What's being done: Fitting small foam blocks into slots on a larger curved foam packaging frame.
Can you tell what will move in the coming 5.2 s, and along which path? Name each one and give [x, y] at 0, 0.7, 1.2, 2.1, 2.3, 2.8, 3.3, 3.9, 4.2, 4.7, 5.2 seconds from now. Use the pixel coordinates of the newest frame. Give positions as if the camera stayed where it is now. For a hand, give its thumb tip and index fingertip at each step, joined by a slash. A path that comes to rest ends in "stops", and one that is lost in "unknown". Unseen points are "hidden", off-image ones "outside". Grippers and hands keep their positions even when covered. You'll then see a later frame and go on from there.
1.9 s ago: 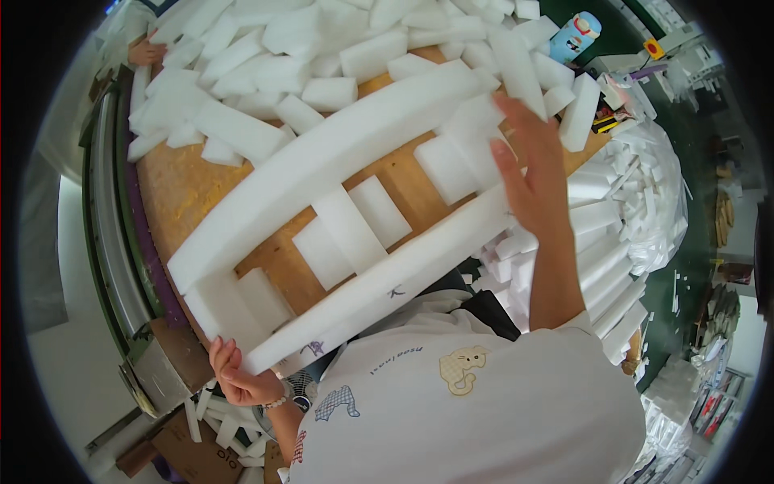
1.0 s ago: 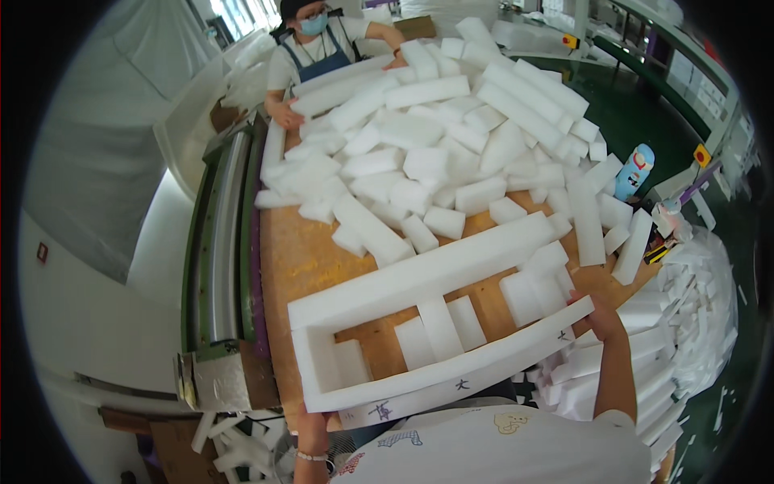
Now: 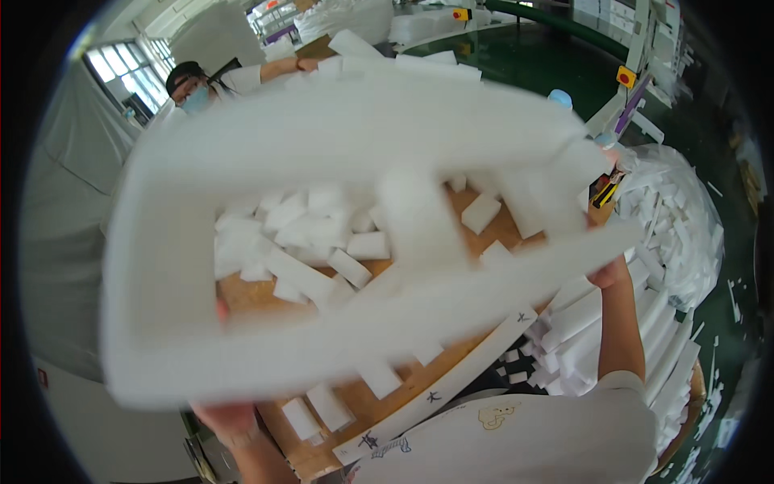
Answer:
assembled white foam frame: [405, 230] [512, 46] [500, 53] [500, 53] hidden hidden hidden hidden hidden hidden hidden
white rectangular foam block: [406, 115] [406, 115] [406, 115] [405, 113] [413, 119] [419, 338] [403, 356] [401, 361] [395, 358] [389, 353] [390, 349]
white rectangular foam block: [407, 90] [407, 90] [407, 90] [403, 75] [440, 88] [443, 314] [473, 269] [476, 267] [473, 268] [469, 277] [478, 270]
left hand: [202, 374]/[201, 335] [282, 339]/[295, 329] [306, 361]/[314, 348] [319, 366]/[327, 356] [332, 370]/[332, 354] [413, 366]/[407, 326] [412, 370]/[390, 334] [412, 367]/[383, 334] [431, 363]/[399, 327] [434, 350]/[391, 317] [404, 358]/[370, 320]
right hand: [591, 226]/[574, 220] [555, 70]/[561, 71] [447, 105]/[426, 63] [438, 89]/[435, 56] [450, 82]/[462, 61] [450, 354]/[446, 325] [475, 289]/[474, 258] [490, 281]/[477, 252] [477, 276]/[465, 246] [458, 282]/[451, 243] [401, 310]/[379, 271]

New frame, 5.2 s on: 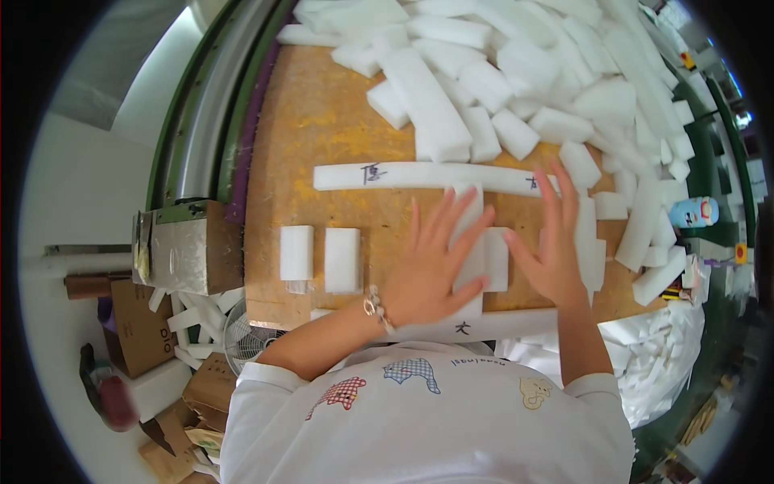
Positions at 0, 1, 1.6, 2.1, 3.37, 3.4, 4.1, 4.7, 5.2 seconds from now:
thin white foam block: hidden hidden [267, 190] [315, 230] [316, 221] stops
long white foam strip: hidden hidden hidden hidden [589, 363] [589, 370] [559, 388] [433, 214] [414, 320]
long white foam strip: hidden hidden hidden hidden [588, 380] [589, 386] [564, 412] [420, 265] [430, 284]
left hand: [478, 273]/[483, 208] [470, 37]/[478, 31] [267, 235]/[242, 217] [334, 288]/[314, 242] [354, 215]/[352, 171] [362, 218]/[363, 176] [352, 258]/[362, 229] [287, 299]/[197, 222] [270, 371]/[209, 229]
right hand: [513, 224]/[532, 171] [459, 228]/[450, 209] [457, 253]/[443, 245] [439, 261]/[426, 255] [573, 359]/[566, 369] [573, 368]/[566, 380] [576, 392]/[569, 399] [597, 342]/[608, 273] [640, 304]/[600, 309]

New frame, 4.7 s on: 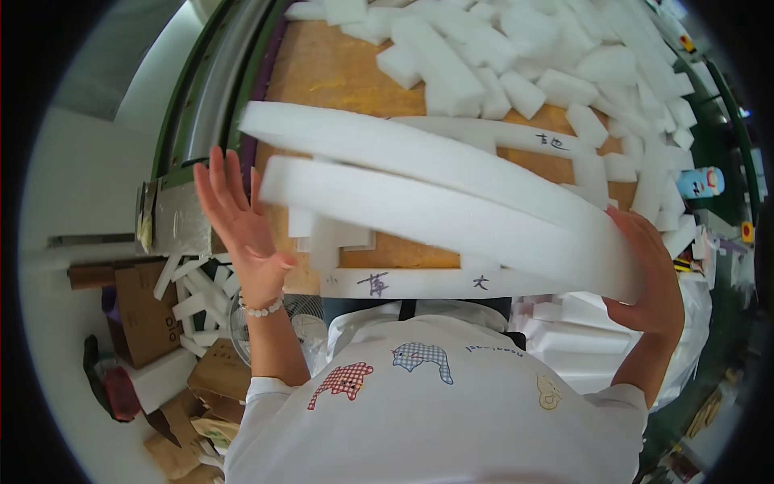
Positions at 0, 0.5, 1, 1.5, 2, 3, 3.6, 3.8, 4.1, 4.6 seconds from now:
long white foam strip: [447, 163] [436, 254] [455, 182] [468, 193] [483, 217] outside [157, 145] [197, 119] [252, 86] [251, 57]
long white foam strip: [435, 215] [446, 235] [455, 253] [466, 237] [475, 260] [426, 248] stops
left hand: [298, 236]/[207, 163] [276, 323]/[220, 163] [288, 274]/[244, 185] [338, 266]/[286, 164] [331, 270]/[281, 175] [129, 96]/[124, 55] [89, 210]/[87, 182] [120, 184]/[117, 155] [152, 149]/[157, 110] [134, 131]/[136, 107]
right hand: [618, 294]/[625, 217] [656, 256]/[618, 259] [658, 247]/[647, 211] [662, 237]/[636, 186] [664, 248]/[643, 202] outside [187, 131]/[198, 92] [262, 100]/[270, 60] [408, 71]/[401, 30] [439, 35]/outside

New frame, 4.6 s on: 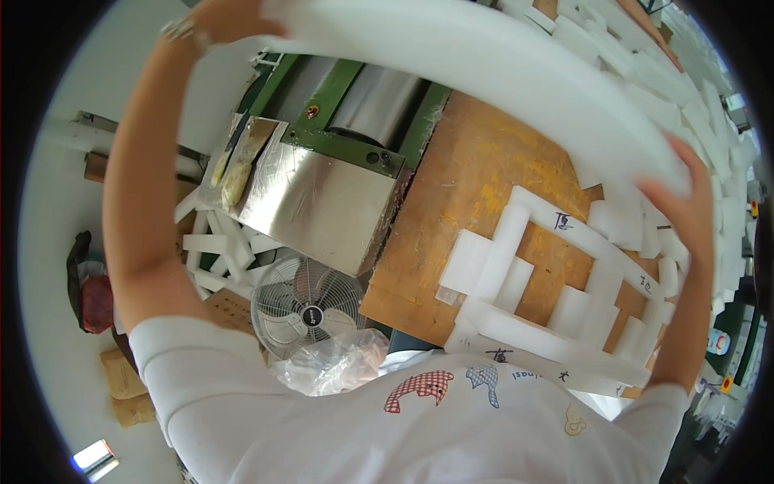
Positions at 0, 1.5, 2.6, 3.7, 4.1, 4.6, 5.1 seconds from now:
long white foam strip: [508, 73] [633, 200] [619, 262] [635, 319] [648, 310] [652, 305] [635, 286]
left hand: [268, 38]/[283, 10] [501, 130]/[507, 100] [475, 237]/[500, 195] [642, 318]/[633, 275] [640, 309]/[629, 278] [614, 275]/[604, 236] [514, 157]/[480, 144]
right hand: [652, 189]/[669, 142] [715, 310]/[728, 276] [682, 346]/[695, 316] [684, 347]/[689, 339] [679, 338]/[686, 334] [676, 352]/[686, 325] [694, 308]/[676, 303]

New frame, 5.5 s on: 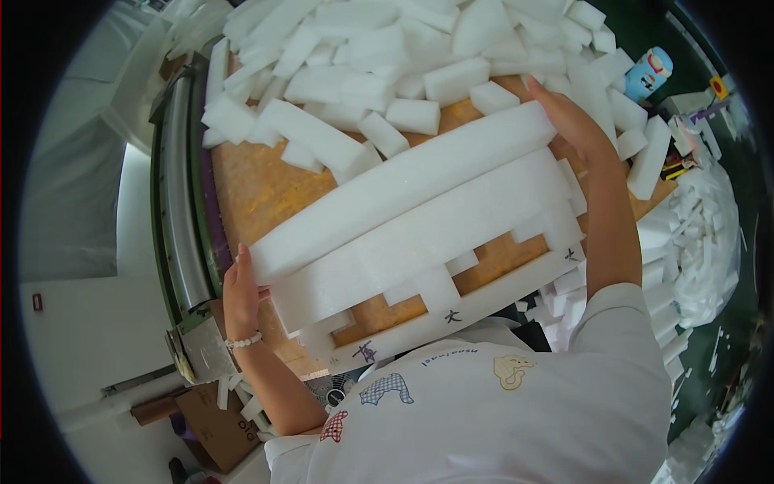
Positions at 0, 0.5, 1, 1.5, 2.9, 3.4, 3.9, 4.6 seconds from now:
long white foam strip: [405, 179] [394, 186] [396, 185] [398, 189] [393, 190] [396, 190] [382, 198] [391, 194]
left hand: [240, 247]/[264, 265] [250, 244]/[268, 274] [249, 243]/[268, 266] [250, 239]/[264, 249] [260, 235]/[263, 254] [257, 238]/[264, 264] [276, 216]/[267, 251] [283, 224]/[276, 253]
right hand: [530, 79]/[528, 105] [529, 76]/[530, 102] [518, 84]/[525, 96] [524, 82]/[533, 108] [523, 93]/[547, 111] [526, 100]/[542, 123] [495, 101]/[521, 107] [501, 103]/[525, 116]

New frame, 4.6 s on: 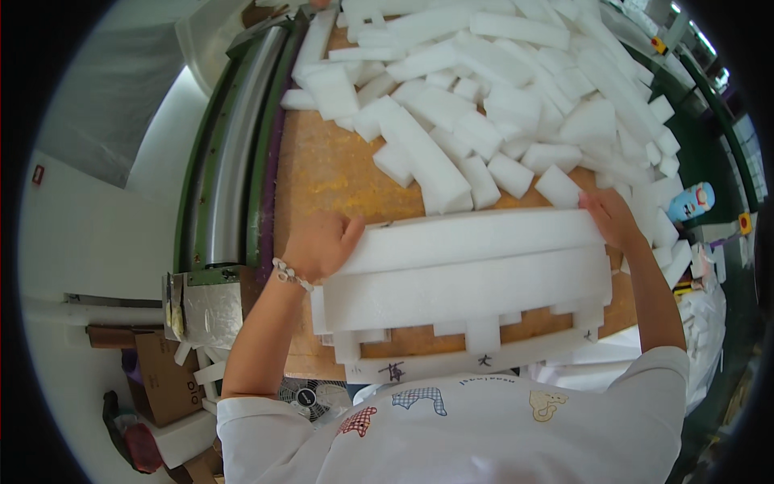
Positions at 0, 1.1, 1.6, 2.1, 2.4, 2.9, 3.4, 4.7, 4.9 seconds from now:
left hand: [358, 222]/[334, 246] [385, 222]/[374, 224] [409, 230]/[402, 210] [363, 231]/[356, 201] [431, 234]/[427, 211] [391, 224]/[379, 178] [397, 227]/[389, 185] [323, 232]/[304, 197] [393, 187]/[369, 137]
right hand: [582, 195]/[591, 210] [479, 211]/[489, 206] [475, 233]/[482, 206] [581, 237]/[592, 213] [447, 257]/[447, 229] [545, 187]/[556, 162] [534, 195]/[530, 158] [581, 181]/[595, 151] [471, 165]/[484, 114]

